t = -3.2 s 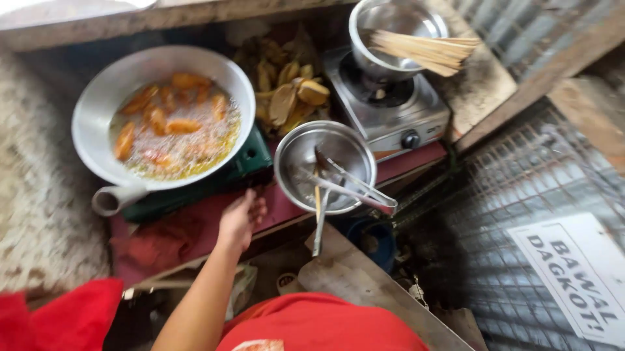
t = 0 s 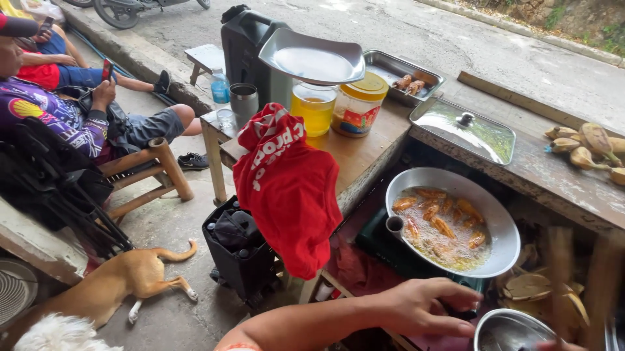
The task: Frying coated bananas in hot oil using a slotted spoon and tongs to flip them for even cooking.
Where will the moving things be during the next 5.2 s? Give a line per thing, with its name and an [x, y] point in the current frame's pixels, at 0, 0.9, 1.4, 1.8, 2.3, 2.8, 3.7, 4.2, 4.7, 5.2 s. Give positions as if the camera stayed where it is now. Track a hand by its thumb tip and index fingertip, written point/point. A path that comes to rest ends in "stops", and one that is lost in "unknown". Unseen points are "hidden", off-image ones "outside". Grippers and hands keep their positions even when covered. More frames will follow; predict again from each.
bunch of bamboo skewers: hidden [391, 300] [420, 327] [408, 310] [389, 295] [424, 299] [443, 289] [439, 304] [398, 297] [386, 273]
single bamboo skewer: outside outside outside outside outside outside outside [470, 326] [411, 298] [406, 278]
left hand: [467, 332]/[480, 301] [404, 314]/[404, 328] [186, 277]/[164, 278] [236, 298]/[216, 305] outside [408, 350]/outside [440, 338]/outside [441, 339]/outside [391, 350]/outside [382, 339]/[390, 348]

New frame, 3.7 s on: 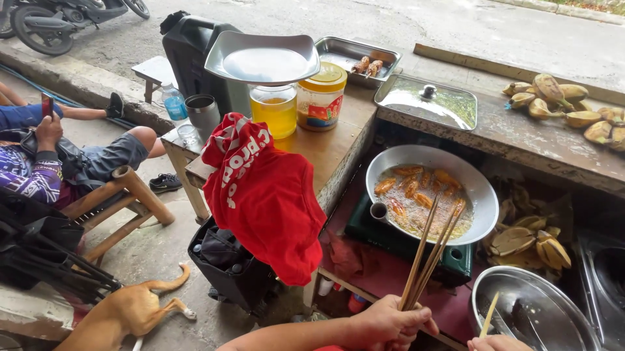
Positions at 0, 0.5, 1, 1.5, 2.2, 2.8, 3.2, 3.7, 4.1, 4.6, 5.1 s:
bunch of bamboo skewers: [426, 261] [425, 277] [386, 277] [370, 257] [324, 169] [352, 126] [380, 119] [378, 119] [376, 121] [381, 121] [409, 141]
single bamboo skewer: [489, 315] [459, 289] [412, 274] [412, 260] [370, 167] [382, 126] [401, 118] [398, 119] [395, 120] [401, 123] [408, 158]
metal tongs: [518, 327] [518, 327] [563, 329] [552, 350] [579, 296] [479, 210] [477, 197] [470, 186] [478, 204] [463, 200] [473, 201]
fried glazed banana: [424, 200] [424, 200] [424, 200] [424, 200] [424, 200] [424, 200] [424, 200] [436, 194] [444, 206] [436, 207] [437, 206]
left hand: [431, 309]/[435, 330] [432, 309]/[443, 322] [388, 330]/[390, 340] [377, 322]/[386, 329] [341, 227]/[352, 220] [365, 155]/[373, 158] [392, 131]/[397, 135] [390, 130]/[395, 133] [391, 128]/[396, 131] [392, 134]/[397, 137] [370, 154]/[372, 157]
right hand: [463, 330]/[463, 327] outside/[423, 341] outside/[545, 350] outside outside [504, 239]/[517, 235] [497, 228]/[509, 223] [507, 211]/[502, 216] [533, 238]/[531, 239] [491, 228]/[497, 226] [511, 233]/[517, 220]

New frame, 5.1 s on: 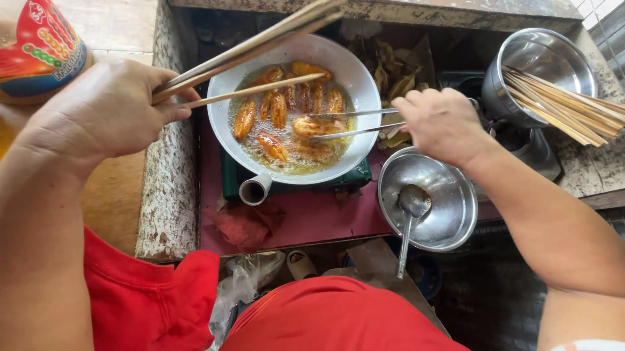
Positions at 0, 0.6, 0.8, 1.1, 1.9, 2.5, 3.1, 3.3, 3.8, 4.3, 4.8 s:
bunch of bamboo skewers: [239, 57] [228, 80] [229, 82] [231, 84] [262, 76] [266, 63] [276, 69] [270, 79] [228, 37] [212, 40] [212, 34]
single bamboo skewer: [252, 91] [242, 118] [242, 116] [243, 118] [254, 113] [240, 96] [235, 95] [239, 87] [249, 65] [246, 57] [242, 55]
metal tongs: [359, 123] [374, 121] [374, 118] [375, 118] [363, 112] [347, 98] [339, 98] [359, 101] [347, 151] [373, 123] [338, 120]
fried glazed banana: [316, 127] [325, 121] [325, 119] [327, 119] [304, 112] [283, 96] [276, 97] [257, 101] [240, 59] [242, 49] [240, 49]
left hand: [187, 109]/[194, 111] [166, 122]/[167, 128] [171, 117]/[164, 130] [168, 118]/[168, 130] [207, 122]/[214, 125] [205, 107]/[195, 110] [209, 102]/[200, 106] [185, 103]/[194, 109] [192, 82]/[172, 82] [190, 74]/[171, 75] [184, 75]/[167, 74]
right hand: [400, 129]/[403, 110] [424, 129]/[420, 108] [425, 127]/[423, 106] [427, 123]/[426, 104] [421, 109]/[418, 96] [412, 95]/[399, 81] [398, 101]/[388, 83] [410, 114]/[411, 83] [401, 157]/[394, 150] [414, 124]/[423, 131] [372, 127]/[395, 132]

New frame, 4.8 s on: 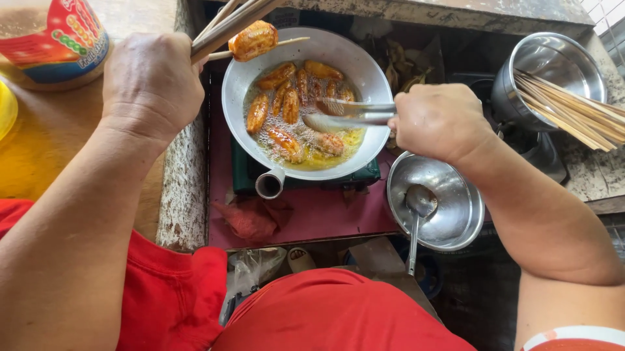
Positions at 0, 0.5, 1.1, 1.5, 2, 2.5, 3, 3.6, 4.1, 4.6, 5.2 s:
bunch of bamboo skewers: [229, 24] [230, 25] [227, 24] [231, 22] [227, 23] [227, 19] [225, 19] [222, 7] [230, 8] [242, 11] [235, 7]
single bamboo skewer: [258, 47] [256, 47] [254, 45] [252, 48] [252, 46] [250, 46] [249, 43] [242, 47] [254, 63] [263, 68] [278, 73]
metal tongs: [352, 114] [335, 112] [379, 93] [355, 65] [362, 82] [353, 63] [366, 71] [354, 66] [386, 81] [393, 82] [392, 81]
fried glazed banana: [253, 41] [252, 41] [250, 39] [248, 42] [248, 40] [246, 40] [245, 36] [238, 38] [252, 54] [260, 59] [282, 68]
fried glazed banana: [323, 71] [323, 71] [323, 71] [318, 69] [324, 76] [319, 71] [317, 72] [319, 68] [338, 77] [346, 77] [336, 75]
fried glazed banana: [291, 106] [288, 102] [317, 122] stops
left hand: [201, 65]/[183, 63] [199, 62]/[183, 63] [194, 60]/[178, 61] [195, 61]/[177, 64] [191, 60]/[175, 59] [190, 60]/[173, 60] [189, 57]/[172, 59] [169, 59]/[159, 58] [169, 55]/[172, 62] [181, 60]/[180, 66] [206, 68]/[209, 90]
right hand: [386, 122]/[407, 128] [374, 119]/[386, 118] [415, 105]/[432, 97] [390, 68]/[395, 70] [399, 71]/[406, 71] [392, 59]/[395, 62] [404, 68]/[407, 67] [386, 71]/[393, 67] [429, 95]/[436, 78] [437, 93]/[452, 84] [448, 80]/[457, 79]

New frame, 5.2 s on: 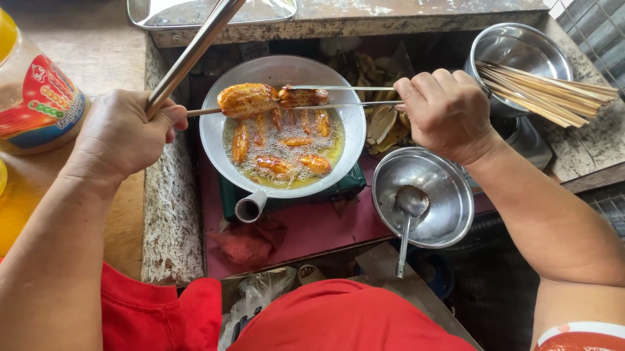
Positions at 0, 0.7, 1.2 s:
bunch of bamboo skewers: [193, 54] [182, 51] [138, 41]
single bamboo skewer: [244, 104] [236, 101] [228, 85]
metal tongs: [350, 97] [335, 92] [367, 82]
fried glazed banana: [247, 99] [236, 96] [226, 86]
fried glazed banana: [303, 97] [291, 90] [280, 63]
left hand: [175, 111]/[181, 130] [175, 107]/[180, 128] [165, 102]/[173, 124]
right hand: [400, 88]/[409, 85] [387, 88]/[390, 75] [410, 109]/[421, 77]

